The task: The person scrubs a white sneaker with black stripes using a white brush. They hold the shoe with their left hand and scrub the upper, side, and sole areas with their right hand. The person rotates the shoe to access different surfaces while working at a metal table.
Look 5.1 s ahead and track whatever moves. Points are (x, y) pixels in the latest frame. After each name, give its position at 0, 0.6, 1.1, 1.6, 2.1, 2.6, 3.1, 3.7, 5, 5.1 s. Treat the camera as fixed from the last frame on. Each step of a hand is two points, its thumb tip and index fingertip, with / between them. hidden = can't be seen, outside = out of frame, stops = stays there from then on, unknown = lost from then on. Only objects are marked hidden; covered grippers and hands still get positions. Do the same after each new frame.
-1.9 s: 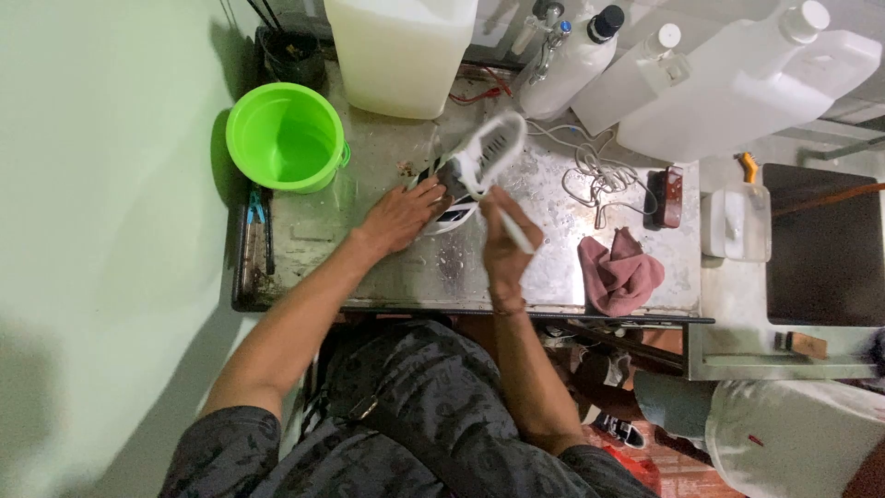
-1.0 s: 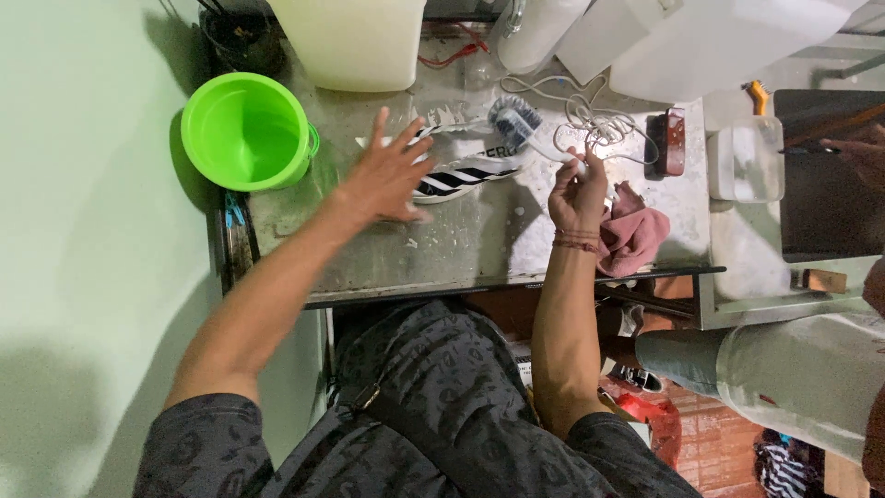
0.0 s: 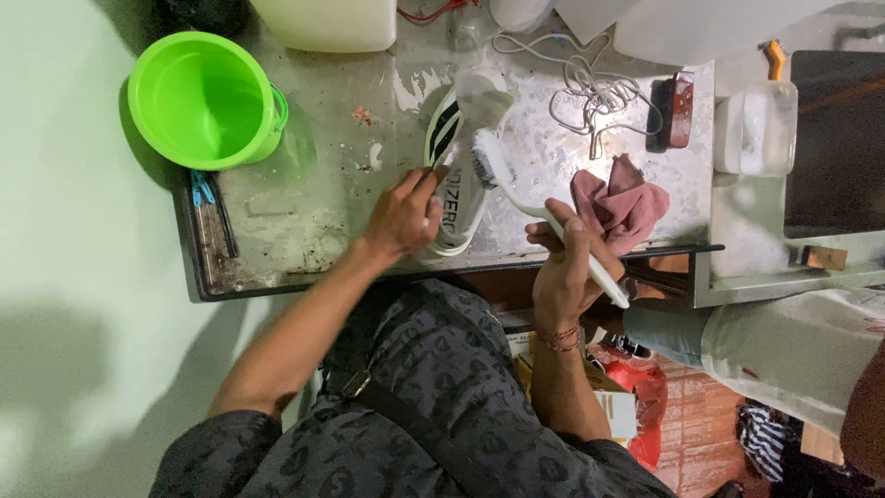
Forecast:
white sneaker with black stripes: (462, 159) (449, 153) (452, 156) (449, 162) (450, 155) (461, 154) (465, 149) (468, 144) (460, 129) (460, 124)
white long-handled brush: (542, 213) (498, 240) (463, 246) (472, 260) (458, 236) (440, 269) (468, 226) (471, 220) (475, 206) (472, 207)
left hand: (438, 200)/(439, 186) (460, 233)/(435, 166) (461, 234)/(441, 171) (431, 237)/(452, 221) (437, 233)/(434, 195) (445, 250)/(434, 214) (439, 237)/(438, 213) (425, 223)/(436, 202) (428, 215)/(436, 184) (425, 210)/(433, 180)
right hand: (571, 226)/(552, 222) (510, 229)/(497, 226) (454, 234)/(451, 227) (475, 242)/(470, 242) (455, 212)/(453, 210) (437, 255)/(435, 257) (463, 207)/(460, 204) (469, 196)/(466, 196) (467, 179)/(467, 182) (465, 181)/(464, 184)

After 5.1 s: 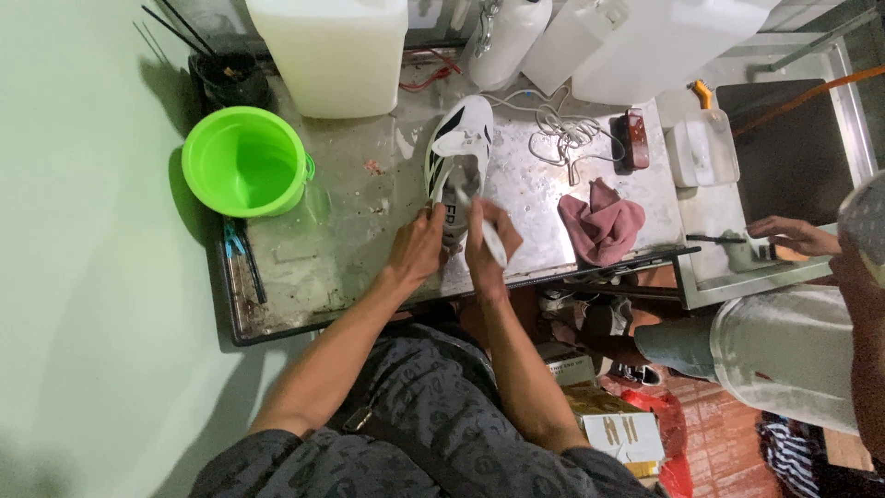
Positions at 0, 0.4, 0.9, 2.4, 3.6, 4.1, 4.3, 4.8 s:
white sneaker with black stripes: (459, 160) (455, 157) (451, 157) (430, 155) (433, 152) (439, 151) stops
white long-handled brush: (481, 224) (474, 238) (476, 213) (463, 208) (454, 216) (468, 211) (470, 213) (456, 212)
left hand: (436, 238)/(440, 210) (439, 235)/(438, 209) (455, 231)/(445, 242) (459, 243)/(459, 225) (459, 238)/(450, 230) (461, 244)/(458, 214) (455, 249)/(453, 213) (452, 254)/(445, 204)
right hand: (472, 202)/(471, 205) (464, 223)/(463, 228) (462, 191)/(463, 192) (439, 185)/(436, 180) (433, 193)/(432, 186) (446, 191)/(448, 178) (456, 194)/(451, 185) (431, 187)/(434, 177)

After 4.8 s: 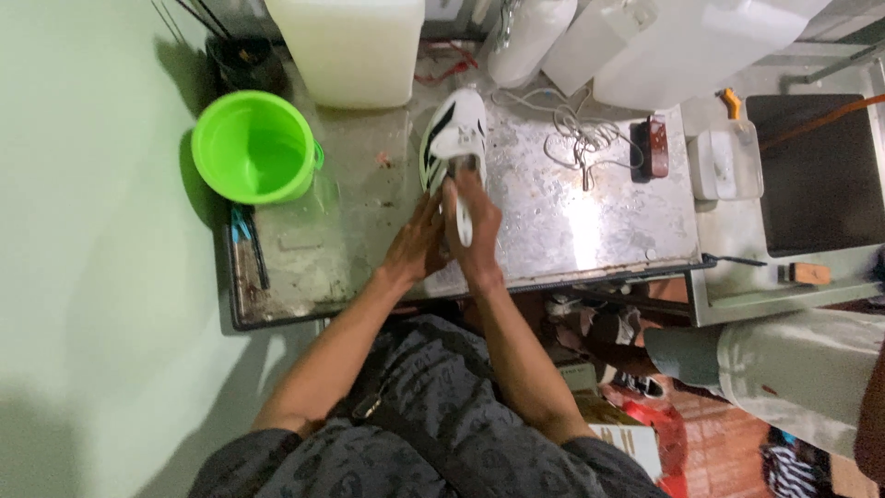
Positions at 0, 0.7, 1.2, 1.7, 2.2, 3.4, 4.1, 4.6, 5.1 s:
white long-handled brush: (462, 212) (461, 226) (470, 211) (463, 213) (450, 220) (444, 210) (454, 189) (450, 202) (445, 209)
left hand: (457, 253)/(453, 202) (454, 230)/(448, 203) (451, 255)/(449, 213) (447, 250)/(457, 218) (451, 244)/(452, 214) (460, 251)/(460, 204) (445, 257)/(451, 201) (447, 250)/(445, 196) (446, 244)/(451, 208)
right hand: (438, 185)/(442, 175) (458, 226)/(454, 206) (465, 225)/(460, 210) (469, 232)/(454, 218) (454, 243)/(444, 232) (455, 229)/(435, 218) (463, 191)/(449, 181) (453, 205)/(442, 199) (447, 243)/(432, 234)

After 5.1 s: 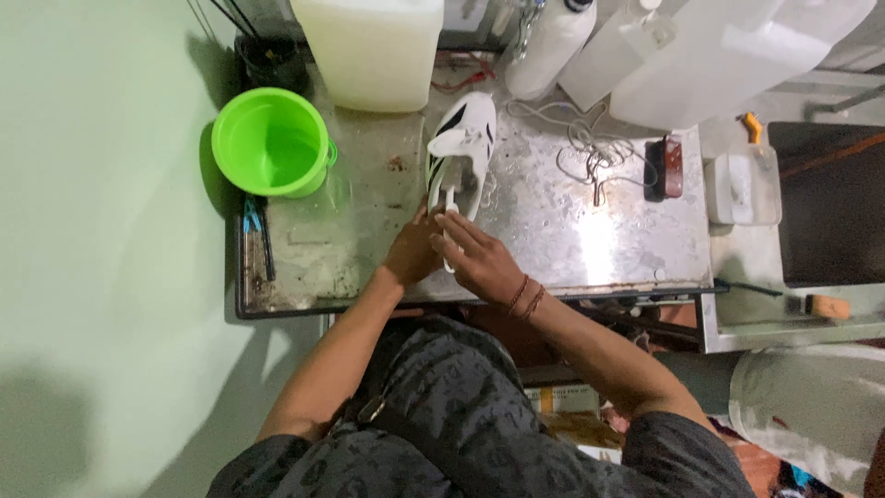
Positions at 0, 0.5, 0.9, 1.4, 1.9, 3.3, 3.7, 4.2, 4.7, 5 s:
white sneaker with black stripes: (460, 158) (465, 161) (461, 158) (458, 156) (449, 162) (458, 196) (460, 198) (461, 190) (473, 189) (476, 188)
white long-handled brush: (449, 216) (452, 214) (450, 212) (439, 213) (489, 195) (497, 216) (494, 216) (501, 222) (515, 225) (520, 223)
left hand: (449, 251)/(457, 216) (440, 249)/(443, 210) (441, 247)/(446, 209) (442, 244)/(446, 211) (456, 225)/(447, 210) (424, 131)/(419, 139) (430, 158)/(441, 133) (436, 140)/(446, 118) (452, 141)/(456, 112) (455, 141)/(458, 109)
right hand: (449, 250)/(434, 240) (458, 234)/(448, 224) (452, 214)/(441, 206) (436, 248)/(422, 237) (501, 210)/(499, 190) (492, 234)/(482, 222) (498, 230)/(490, 222) (510, 243)/(499, 235) (527, 244)/(515, 231) (531, 241)/(521, 227)

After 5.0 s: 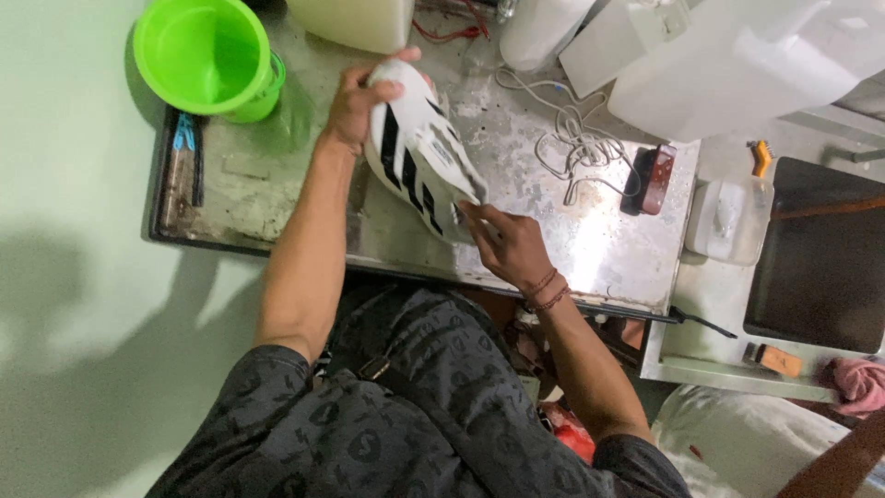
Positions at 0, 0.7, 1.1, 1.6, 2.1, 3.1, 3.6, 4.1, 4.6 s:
white sneaker with black stripes: (420, 152) (430, 151) (413, 140) (391, 145) (399, 139) (399, 140) (392, 136) (378, 114) (373, 108)
white long-handled brush: (462, 202) (472, 205) (444, 184) (427, 192) hidden hidden hidden (433, 191) (423, 184)
left hand: (399, 91)/(417, 55) (399, 103)/(404, 61) (370, 85)/(380, 49) (364, 80)/(378, 69) (379, 130)/(401, 55) (371, 120)/(396, 54) (378, 120)/(396, 44) (347, 105)/(380, 37) (347, 105)/(376, 44)
right hand: (470, 224)/(461, 206) (483, 231)/(471, 214) (446, 213)/(436, 189) (415, 221)/(418, 197) (440, 211)/(444, 191) (436, 206)/(442, 183) (434, 206)/(438, 179) (434, 222)/(425, 197) (432, 211)/(422, 188)

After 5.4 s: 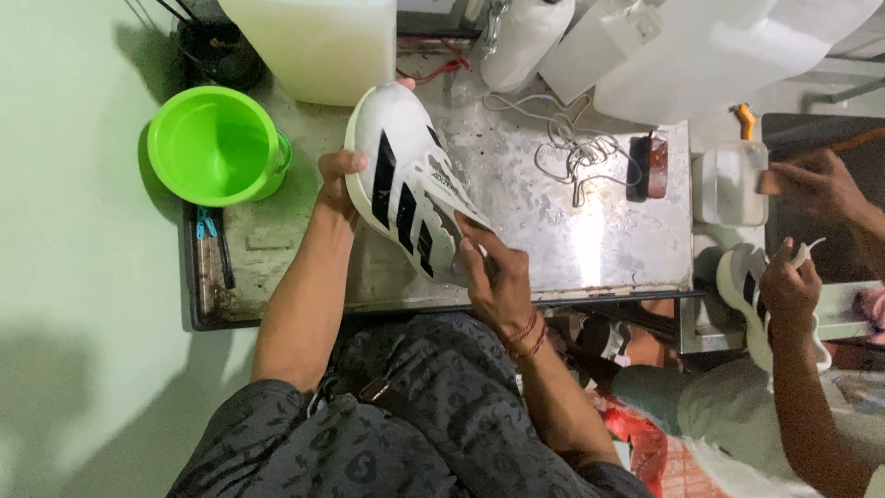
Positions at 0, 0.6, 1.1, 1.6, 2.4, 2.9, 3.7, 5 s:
white sneaker with black stripes: (409, 185) (405, 174) (407, 182) (397, 174) (408, 182) (403, 180) (391, 176) (393, 165)
left hand: (365, 164)/(409, 89) (364, 169)/(400, 74) (365, 177)/(393, 104) (347, 170)/(366, 67) (375, 168)/(403, 123) (360, 168)/(388, 124) (351, 162)/(368, 92) (355, 150)/(381, 100)
right hand: (465, 243)/(457, 217) (461, 248)/(455, 220) (467, 246)/(452, 222) (474, 256)/(459, 232) (467, 243)/(454, 215) (467, 239)/(446, 212) (459, 247)/(442, 216) (458, 221)/(436, 194)

